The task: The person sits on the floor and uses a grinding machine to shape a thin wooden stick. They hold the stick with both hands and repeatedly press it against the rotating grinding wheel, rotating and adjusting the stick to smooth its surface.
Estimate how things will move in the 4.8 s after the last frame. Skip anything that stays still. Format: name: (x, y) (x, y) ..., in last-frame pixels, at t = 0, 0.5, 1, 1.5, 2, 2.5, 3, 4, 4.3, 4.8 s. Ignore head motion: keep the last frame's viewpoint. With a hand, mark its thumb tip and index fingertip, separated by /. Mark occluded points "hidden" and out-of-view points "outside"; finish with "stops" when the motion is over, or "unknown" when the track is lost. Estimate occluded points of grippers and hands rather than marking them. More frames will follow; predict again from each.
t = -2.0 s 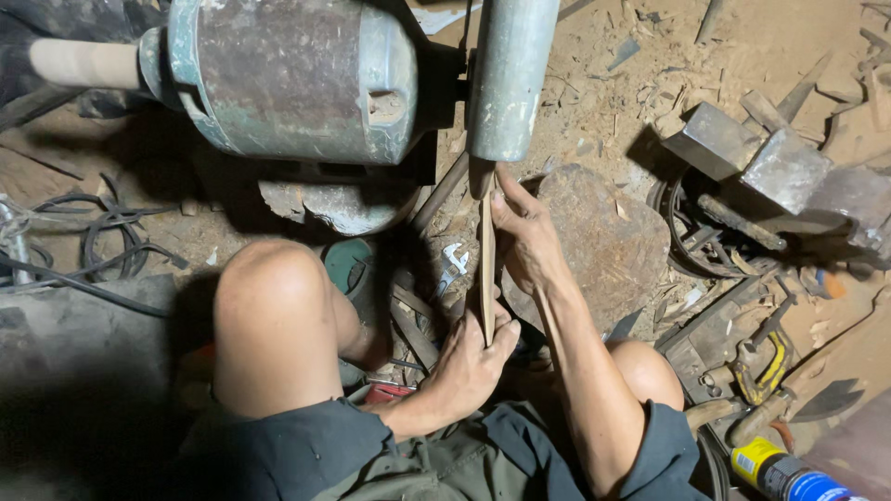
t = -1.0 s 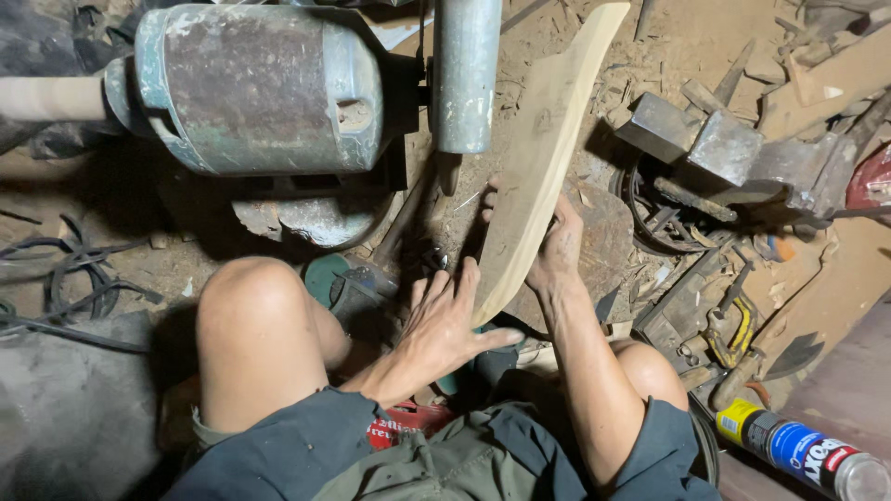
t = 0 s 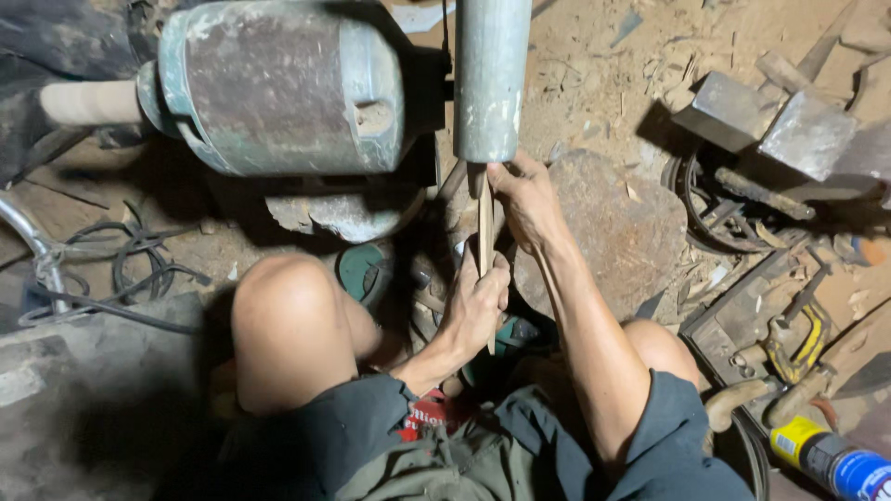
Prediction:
flat blade-shaped wooden piece: (486, 230) (483, 258) (482, 271) (483, 283) (549, 240) (588, 266) (533, 238) (488, 217) (495, 214) (496, 212)
left hand: (502, 271)/(503, 268) (498, 318)/(500, 305) (494, 365)/(496, 333) (497, 398)/(501, 377) (504, 376)/(487, 317) (518, 320)/(540, 303) (533, 346)/(526, 275) (508, 257)/(500, 254) (513, 245)/(495, 229) (513, 233)/(512, 228)
right hand: (487, 167)/(481, 155) (483, 207)/(489, 171) (480, 253)/(489, 208) (479, 288)/(488, 242) (522, 302)/(537, 243) (550, 273)/(560, 242) (546, 249)/(519, 240) (490, 194)/(490, 158) (497, 177)/(496, 154) (497, 175)/(492, 169)

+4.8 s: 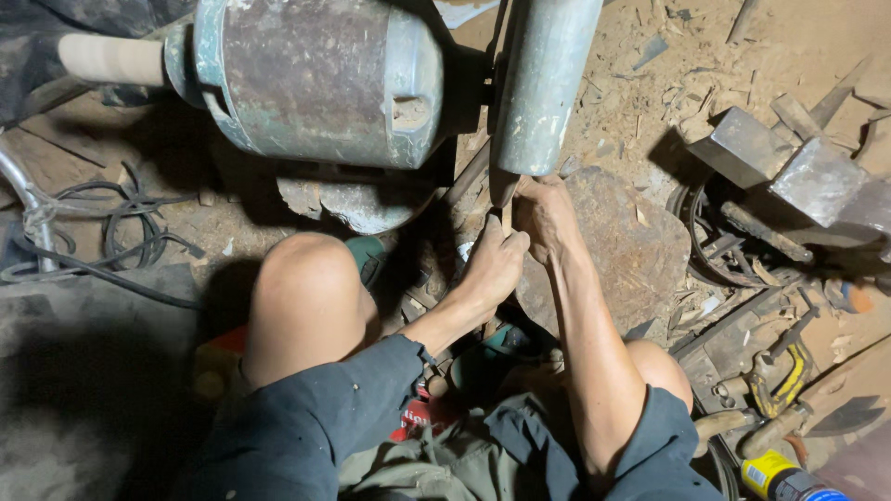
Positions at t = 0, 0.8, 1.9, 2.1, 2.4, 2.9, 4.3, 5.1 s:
flat blade-shaped wooden piece: (507, 216) (501, 235) (506, 226) (504, 229) (500, 241) (506, 229) (503, 220) (500, 231)
left hand: (523, 240)/(522, 234) (516, 282)/(515, 277) (528, 249)/(494, 227) (524, 265)/(490, 243) (517, 290)/(508, 283) (528, 261)/(515, 257) (526, 244)/(510, 216) (521, 265)/(486, 235)
right hand: (513, 178)/(507, 171) (505, 211)/(514, 175) (510, 189)/(503, 183) (510, 194)/(524, 172) (504, 222)/(514, 181) (511, 182)/(506, 165) (509, 181)/(503, 172) (504, 193)/(515, 167)

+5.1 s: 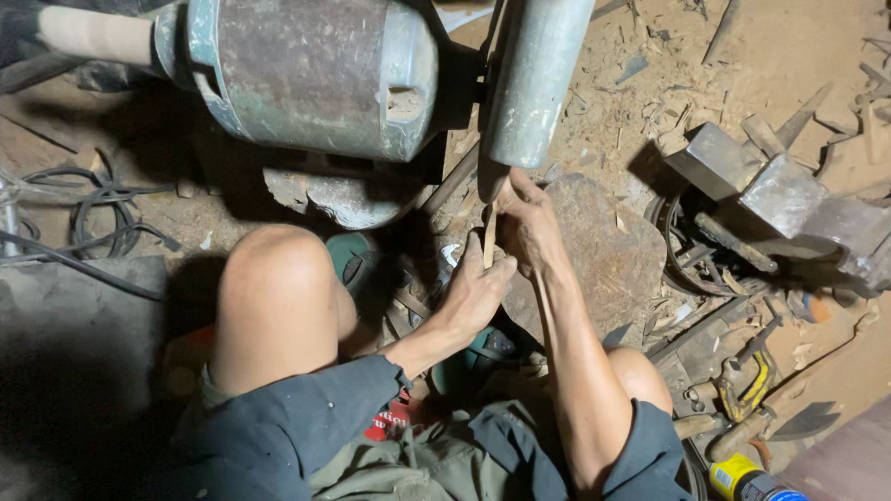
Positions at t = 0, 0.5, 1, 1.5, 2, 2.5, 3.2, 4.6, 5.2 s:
flat blade-shaped wooden piece: (490, 230) (530, 200) (492, 189) (484, 216) (477, 250) (482, 228) (490, 209) (518, 200) (482, 231)
left hand: (511, 262)/(476, 234) (513, 322)/(490, 276) (501, 233)/(493, 253) (491, 268)/(486, 288) (475, 317)/(475, 312) (492, 271)/(485, 296) (501, 236)/(493, 262) (507, 344)/(470, 264) (498, 275)/(469, 226)
right hand: (495, 193)/(506, 169) (528, 204)/(525, 177) (504, 163)/(508, 112) (493, 181)/(493, 152) (482, 233)/(497, 180) (492, 181)/(491, 161) (504, 145)/(504, 138) (524, 218)/(524, 172) (503, 172)/(504, 140)

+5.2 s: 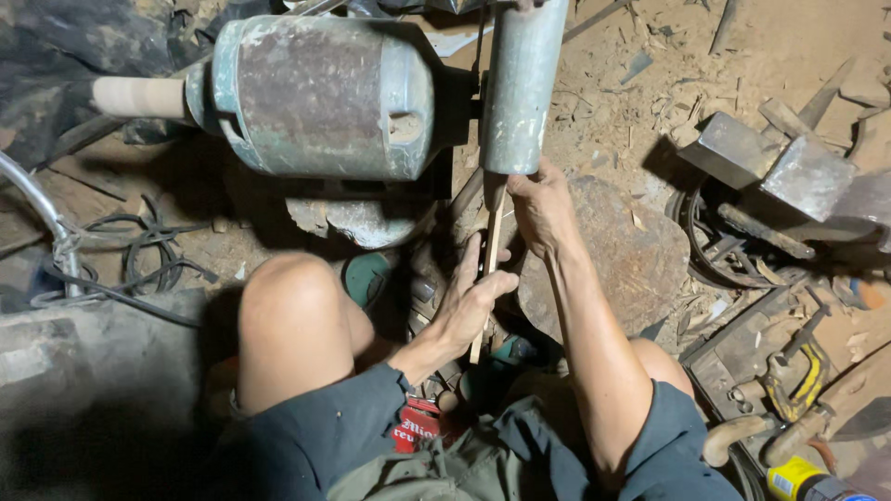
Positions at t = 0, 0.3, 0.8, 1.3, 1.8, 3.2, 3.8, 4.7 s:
flat blade-shaped wooden piece: (494, 237) (490, 245) (487, 265) (481, 274) (483, 280) (486, 266) (478, 284) (492, 233)
left hand: (511, 277)/(482, 233) (507, 296)/(491, 257) (501, 318)/(496, 292) (494, 340)/(489, 312) (494, 356)/(479, 309) (502, 315)/(501, 288) (490, 350)/(484, 312) (514, 261)/(506, 243)
right hand: (510, 178)/(509, 148) (500, 183)/(502, 157) (496, 210)/(507, 175) (487, 228)/(499, 184) (491, 243)/(504, 193) (492, 217)/(503, 177) (482, 251)/(495, 209) (502, 173)/(495, 157)

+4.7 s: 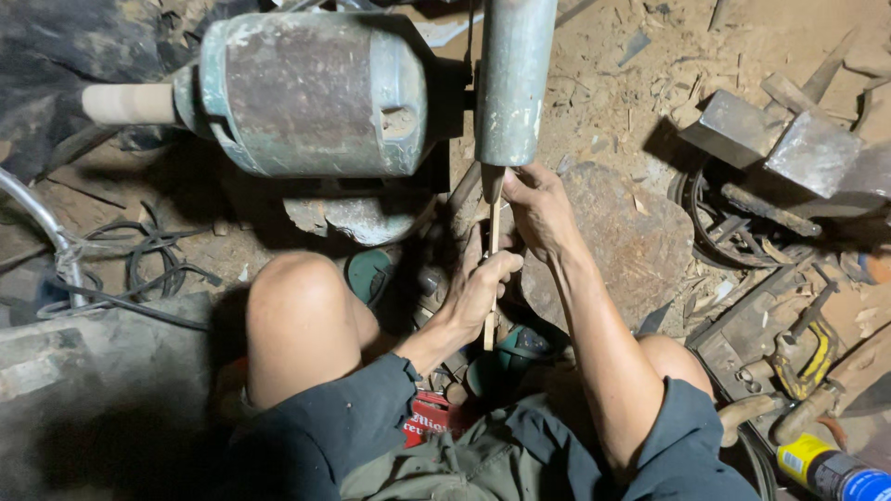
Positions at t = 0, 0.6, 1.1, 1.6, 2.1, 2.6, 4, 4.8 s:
flat blade-shaped wooden piece: (494, 234) (498, 239) (486, 266) (513, 241) (484, 283) (480, 295) (489, 294) (471, 318)
left hand: (516, 261)/(508, 243) (517, 266)/(512, 277) (505, 297)/(501, 277) (529, 313)/(486, 252) (505, 297)/(491, 259) (498, 320)/(493, 299) (509, 321)/(491, 268) (491, 336)/(490, 307)
right hand: (502, 174)/(495, 157) (504, 182)/(501, 162) (490, 216)/(502, 176) (531, 213)/(544, 175) (506, 181)/(507, 153) (493, 198)/(494, 172) (510, 191)/(509, 161) (491, 209)/(499, 177)

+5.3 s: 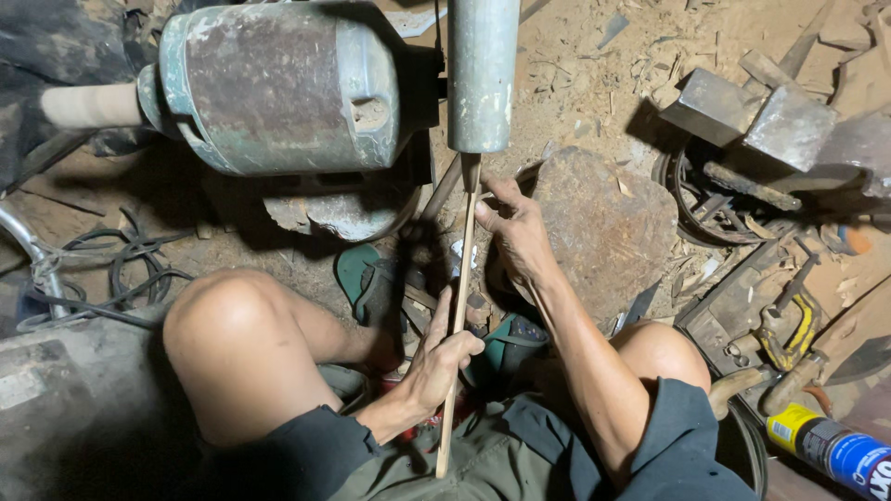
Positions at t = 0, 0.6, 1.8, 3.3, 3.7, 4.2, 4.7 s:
flat blade-shaped wooden piece: (458, 320) (485, 261) (533, 217) (495, 206) (492, 204) (520, 195) (499, 198)
left hand: (475, 340)/(475, 310) (507, 336)/(453, 260) (520, 370)/(493, 282) (517, 233)/(499, 215) (512, 226)/(504, 203) (541, 264)/(530, 235) (485, 229)/(495, 212)
right hand: (472, 211)/(479, 173) (526, 219)/(511, 195) (572, 160)/(527, 183) (500, 127)/(495, 144) (501, 128)/(490, 138) (552, 181)/(519, 190) (505, 144)/(493, 148)

